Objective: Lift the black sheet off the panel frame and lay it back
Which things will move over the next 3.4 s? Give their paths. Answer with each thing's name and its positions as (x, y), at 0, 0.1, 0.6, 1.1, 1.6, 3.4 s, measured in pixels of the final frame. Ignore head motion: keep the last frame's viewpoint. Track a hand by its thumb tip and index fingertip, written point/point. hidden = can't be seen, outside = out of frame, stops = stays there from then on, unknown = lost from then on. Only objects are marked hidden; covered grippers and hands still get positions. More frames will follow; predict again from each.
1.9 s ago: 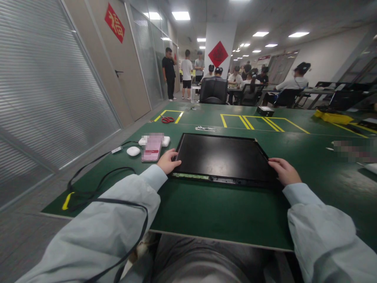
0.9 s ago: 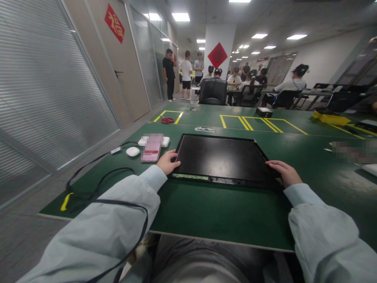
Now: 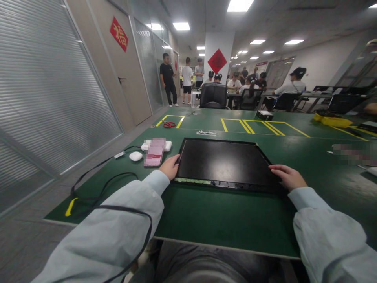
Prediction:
black sheet: (223, 161) (223, 161) (222, 159) (221, 158) (223, 157) (236, 148)
left hand: (177, 165)/(181, 155) (176, 165)/(181, 156) (180, 160)/(181, 150) (181, 156)/(177, 150) (182, 154)/(182, 151) (180, 156)/(182, 145)
right hand: (271, 170)/(269, 169) (271, 171)/(269, 170) (271, 171)/(269, 170) (270, 172)/(268, 170) (270, 172)/(268, 170) (289, 170)/(291, 165)

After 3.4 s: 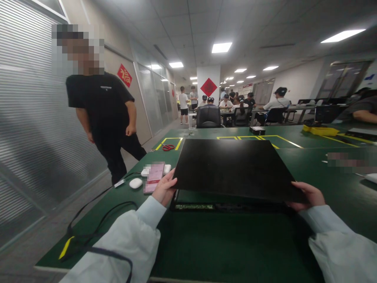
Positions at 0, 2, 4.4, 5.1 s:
black sheet: (232, 167) (301, 168) (224, 172) (213, 169)
left hand: (179, 180)/(180, 169) (191, 197)/(189, 187) (173, 176)/(171, 166) (167, 174)/(163, 161)
right hand: (287, 185)/(288, 180) (297, 182)/(316, 185) unknown

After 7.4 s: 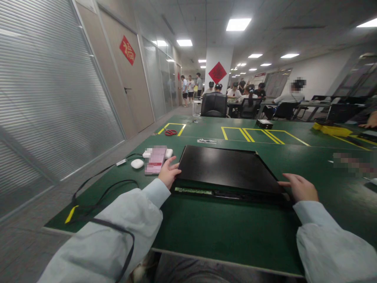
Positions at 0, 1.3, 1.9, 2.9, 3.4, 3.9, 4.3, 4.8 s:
left hand: (182, 172)/(176, 156) (186, 175)/(183, 161) (185, 173)/(183, 161) (186, 180)/(191, 176) (186, 181)/(190, 177) (183, 177)/(187, 169) (178, 175)/(183, 166) (181, 171)/(182, 157)

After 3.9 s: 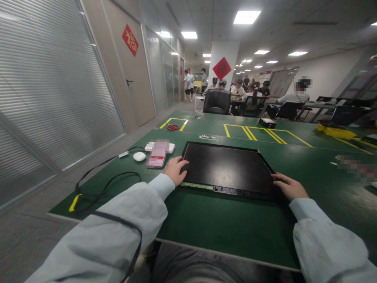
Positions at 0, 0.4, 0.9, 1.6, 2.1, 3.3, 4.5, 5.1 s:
black sheet: (227, 167) (227, 167) (224, 164) (223, 163) (224, 162) (225, 160) (235, 157) (273, 153)
left hand: (185, 172)/(188, 164) (179, 170)/(184, 161) (182, 166)/(184, 152) (182, 160)/(179, 154) (185, 159)/(183, 155) (188, 161)/(190, 151) (184, 157)/(187, 152) (188, 161)/(186, 166)
right hand: (274, 181)/(271, 177) (274, 182)/(270, 177) (275, 182)/(271, 178) (273, 182)/(269, 177) (273, 182)/(269, 178) (274, 179)/(272, 174) (294, 177)/(290, 167) (302, 176)/(304, 169)

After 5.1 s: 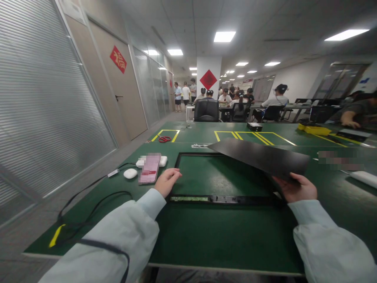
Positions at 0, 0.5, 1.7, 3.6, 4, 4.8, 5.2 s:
black sheet: (261, 156) (292, 163) (287, 164) hidden (231, 170) (230, 170) (226, 170)
left hand: (181, 173)/(180, 178) (184, 185)/(184, 179) (184, 189)/(184, 183) (182, 178)/(182, 172) (182, 177)/(181, 171) (183, 176)/(179, 169) (178, 176)/(179, 170)
right hand: (289, 176)/(290, 169) (293, 173)/(301, 175) (285, 176)/(296, 180) unknown

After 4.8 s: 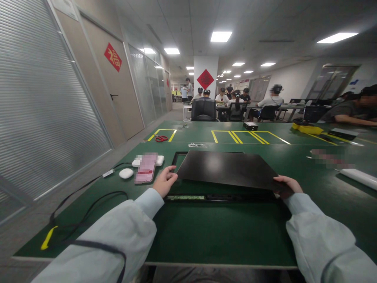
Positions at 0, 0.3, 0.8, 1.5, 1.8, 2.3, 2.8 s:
black sheet: (227, 168) (222, 169) (220, 169) (204, 159) (208, 163) (205, 164) (207, 166)
left hand: (179, 175)/(176, 168) (175, 175)/(176, 169) (178, 175)/(180, 170) (162, 163)/(164, 154) (167, 167)/(168, 159) (163, 168)/(165, 159) (169, 171)/(170, 161)
right hand: (271, 180)/(274, 177) (271, 180)/(270, 174) (270, 178)/(267, 170) (275, 169)/(267, 164) (276, 169)/(271, 167) (273, 169)/(271, 170) (274, 170)/(275, 172)

